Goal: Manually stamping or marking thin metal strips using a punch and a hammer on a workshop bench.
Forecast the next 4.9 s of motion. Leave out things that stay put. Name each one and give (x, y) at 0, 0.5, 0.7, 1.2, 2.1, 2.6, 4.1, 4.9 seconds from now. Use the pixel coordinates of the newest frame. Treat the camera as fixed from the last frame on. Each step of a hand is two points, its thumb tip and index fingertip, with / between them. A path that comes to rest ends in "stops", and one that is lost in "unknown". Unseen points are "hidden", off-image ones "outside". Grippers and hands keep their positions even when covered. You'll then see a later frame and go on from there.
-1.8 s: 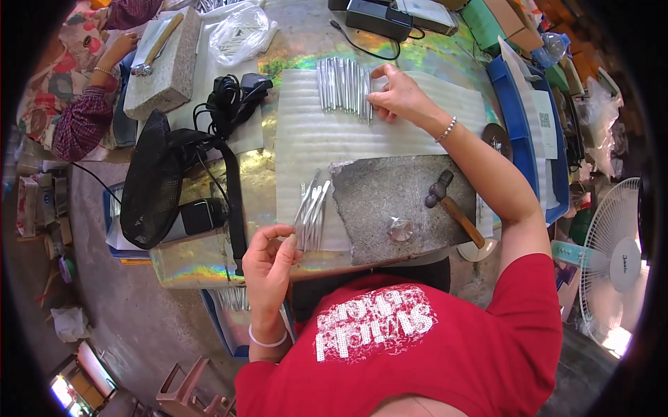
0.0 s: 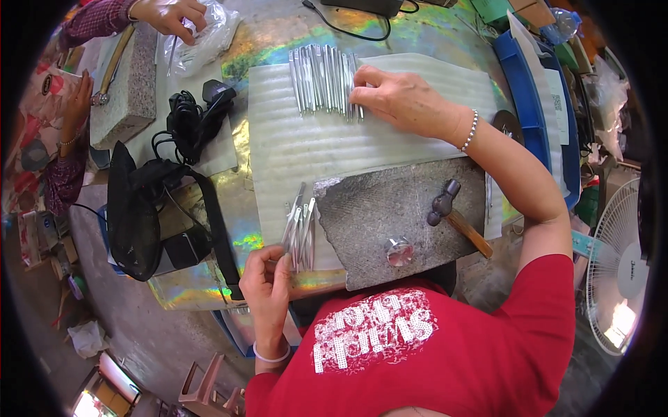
thin silver metal strip: (359, 91) (360, 92) (360, 92) (347, 94) (385, 290) (381, 302) (389, 315) (457, 319)
left hand: (284, 260)/(277, 253) (285, 260)/(278, 255) (285, 259)/(278, 255) (286, 261)/(280, 256) (377, 296)/(359, 248) (379, 300)/(359, 247) (394, 310)/(395, 270) (469, 312)/(471, 294)
right hand: (372, 102)/(365, 98) (372, 107)/(367, 101) (370, 119)/(367, 102) (371, 108)/(368, 104) (382, 274)/(379, 261) (374, 275)/(375, 273) (466, 262)/(459, 251) (542, 160)/(554, 156)

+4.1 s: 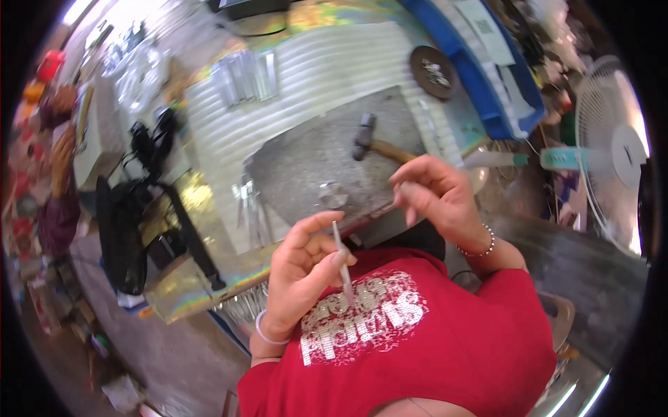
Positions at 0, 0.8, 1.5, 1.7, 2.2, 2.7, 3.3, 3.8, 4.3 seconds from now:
black pliers: hidden (501, 79) (558, 104) (537, 173) (451, 232) (443, 236) (431, 239) (414, 252) (402, 262)
thin silver metal strip: (342, 262) (430, 257) (420, 242) (421, 238) (426, 252) (421, 255) (422, 235) hidden hidden
left hand: (344, 254)/(336, 215) (440, 244)/(439, 226) (427, 224)/(430, 212) (430, 220)/(434, 213) (438, 237)/(441, 236) (435, 241)/(439, 242) (421, 239)/(427, 243) (407, 247)/(402, 250) (394, 259)/(395, 270)
right hand: (410, 187)/(399, 178) (494, 88)/(508, 82) (569, 107)/(545, 88) (544, 185)/(528, 164) (462, 261)/(457, 260) (449, 263)/(445, 259) (428, 259)/(430, 240) (410, 269)/(415, 260) (402, 278)/(408, 267)

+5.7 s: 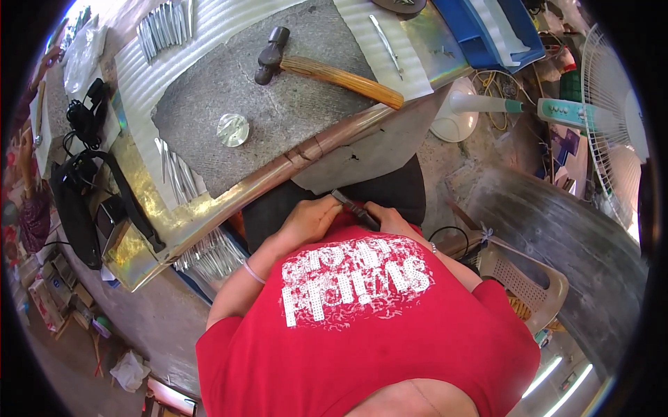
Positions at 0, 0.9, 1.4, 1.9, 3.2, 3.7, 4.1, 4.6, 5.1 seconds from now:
ball-peen hammer with wooden handle: (322, 72) (322, 72) (322, 72) (322, 72) outside outside outside stops
black pliers: (356, 210) (407, 181) (521, 108) outside outside stops
thin silver metal strip: hidden (394, 165) (410, 100) (425, 10) (174, 150) (193, 169) (164, 190) (194, 170) (201, 160)
left hand: (338, 209)/(335, 205) (404, 169)/(399, 166) (441, 45)/(436, 39) (437, 23)/(426, 14) (176, 179)/(164, 176) (181, 197)/(175, 185) (179, 206)/(183, 189) (221, 196)/(224, 173) (230, 183)/(231, 165)
right hand: (356, 230)/(367, 218) (392, 197)/(396, 178) (497, 111)/(511, 99) outside outside outside outside outside outside

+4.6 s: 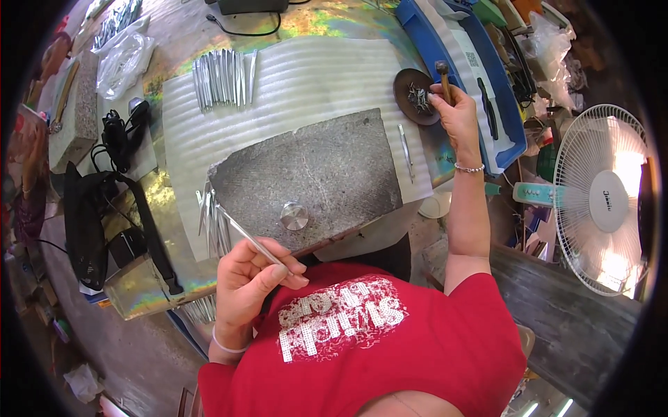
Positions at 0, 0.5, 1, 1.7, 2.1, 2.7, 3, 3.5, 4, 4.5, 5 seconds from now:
ball-peen hammer with wooden handle: (446, 85) (446, 87) (379, 207) (348, 235) (338, 217) (333, 191) (340, 189) (347, 190) (345, 192) (330, 247) (338, 245)
thin silver metal strip: (254, 241) (261, 234) (274, 229) (266, 249) (259, 251) (235, 229) (252, 226) (247, 233) (247, 227) (282, 233) (316, 237)
left hand: (278, 268)/(280, 248) (287, 259)/(287, 243) (293, 241)/(295, 230) (293, 262)/(295, 256) (284, 254)/(285, 253) (268, 232)/(269, 227) (285, 224)/(287, 221) (282, 224)/(285, 220) (281, 221)/(284, 219) (301, 237)/(308, 219) (304, 236)/(305, 224)
right hand: (432, 95)/(433, 89) (433, 97)/(434, 89) (358, 236)/(354, 223) (330, 270)/(320, 254) (318, 255)/(316, 232) (329, 213)/(326, 187) (342, 211)/(332, 182) (339, 214)/(334, 193) (339, 217)/(336, 192) (323, 270)/(321, 243) (358, 268)/(344, 234)

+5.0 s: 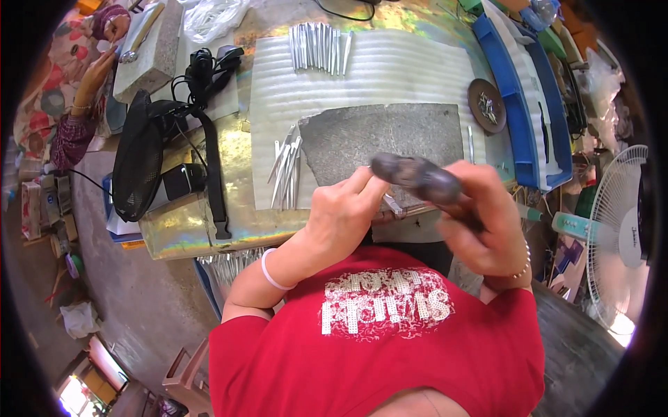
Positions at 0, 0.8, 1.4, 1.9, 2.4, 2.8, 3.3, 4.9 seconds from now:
ball-peen hammer with wooden handle: (433, 191) (432, 224) (463, 165) (432, 156) stops
thin silver metal strip: (390, 202) (363, 181) (331, 159) (355, 156) (389, 201) (410, 207) (424, 205) (416, 246)
thin silver metal strip: (471, 144) (471, 144) (471, 144) (471, 144) (478, 141) (472, 223) (439, 201) (424, 238)
left hand: (378, 200)/(384, 187) (371, 194)/(381, 188) (359, 170)/(367, 174) (384, 183)/(376, 147) (399, 209)/(402, 186) (413, 213)/(420, 196) (410, 221)/(411, 208) (433, 238)/(422, 245)
right hand: (440, 222)/(440, 182) (471, 261)/(465, 223) (470, 191)/(471, 154) (486, 149)/(491, 139) (476, 151)/(479, 137) (466, 220)/(465, 205) (425, 212)/(429, 200) (432, 195)/(436, 207)

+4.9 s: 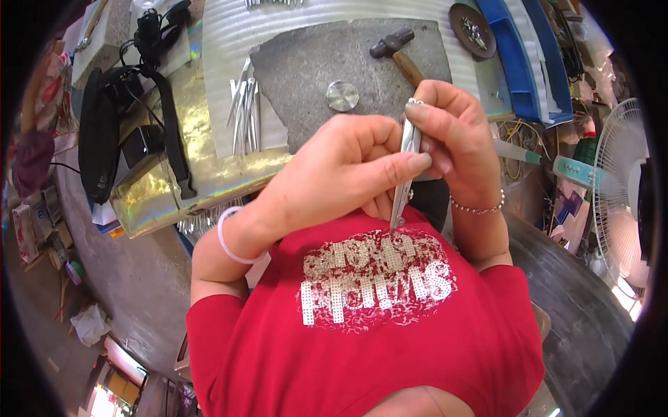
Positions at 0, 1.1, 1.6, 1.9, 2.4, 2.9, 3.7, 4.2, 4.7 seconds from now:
thin silver metal strip: (402, 172) (364, 119) (408, 154) (378, 171) (370, 174) (366, 158) (295, 119) outside hidden
thin silver metal strip: (411, 156) hidden (457, 72) stops
left hand: (424, 158)/(410, 171) (361, 115)/(359, 102) (386, 183)/(378, 173) (374, 193)/(364, 176) (369, 194)/(364, 180) (366, 185)/(359, 172) (262, 122)/(270, 104) outside (227, 43)/(220, 33)
right hand: (415, 105)/(422, 122) (460, 51)/(465, 45) (413, 146)/(405, 140) (379, 145)/(373, 143) (367, 139)/(366, 144) (361, 127)/(359, 134) (358, 143)/(349, 117) (381, 170)/(374, 154) (380, 169)/(374, 156)

